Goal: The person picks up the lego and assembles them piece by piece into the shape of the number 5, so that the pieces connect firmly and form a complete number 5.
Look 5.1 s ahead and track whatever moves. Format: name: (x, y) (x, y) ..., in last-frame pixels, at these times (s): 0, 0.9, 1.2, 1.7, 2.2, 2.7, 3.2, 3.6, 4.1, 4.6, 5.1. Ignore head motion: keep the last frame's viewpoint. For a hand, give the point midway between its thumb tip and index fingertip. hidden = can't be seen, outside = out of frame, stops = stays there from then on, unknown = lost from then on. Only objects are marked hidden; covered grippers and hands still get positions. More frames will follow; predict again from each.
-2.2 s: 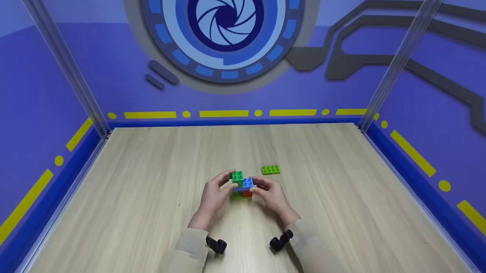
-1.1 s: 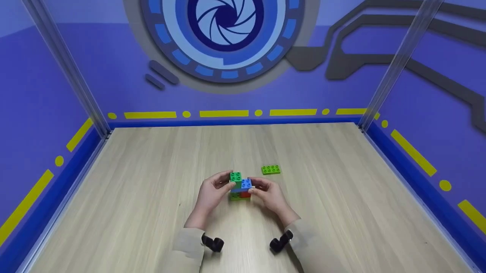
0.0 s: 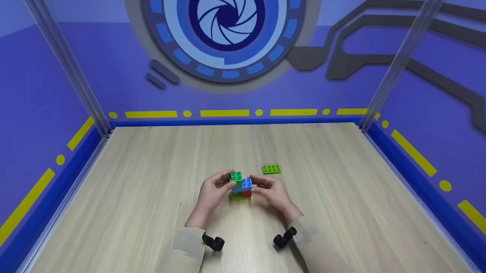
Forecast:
lime green flat lego plate: (271, 169) (271, 169) (271, 169) (271, 170) (272, 170) (271, 170) (264, 167) (261, 167) (252, 168) (245, 173) (242, 173)
right hand: (253, 184) (271, 172) (277, 167) (278, 169) (278, 173) (276, 174) (271, 171) (267, 170) (257, 171) (250, 175) (247, 176)

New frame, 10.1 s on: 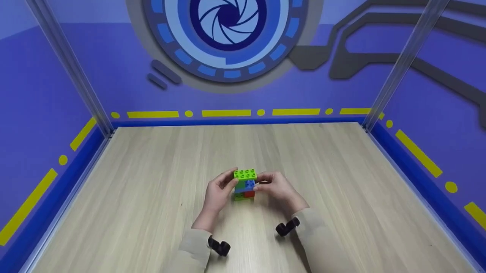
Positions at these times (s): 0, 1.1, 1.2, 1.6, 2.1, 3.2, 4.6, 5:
lime green flat lego plate: (245, 174) (246, 174) (245, 174) (245, 175) (244, 171) (242, 165) stops
left hand: (240, 176) (240, 176) (240, 176) (240, 178) (239, 179) (237, 180) (240, 188) (240, 189)

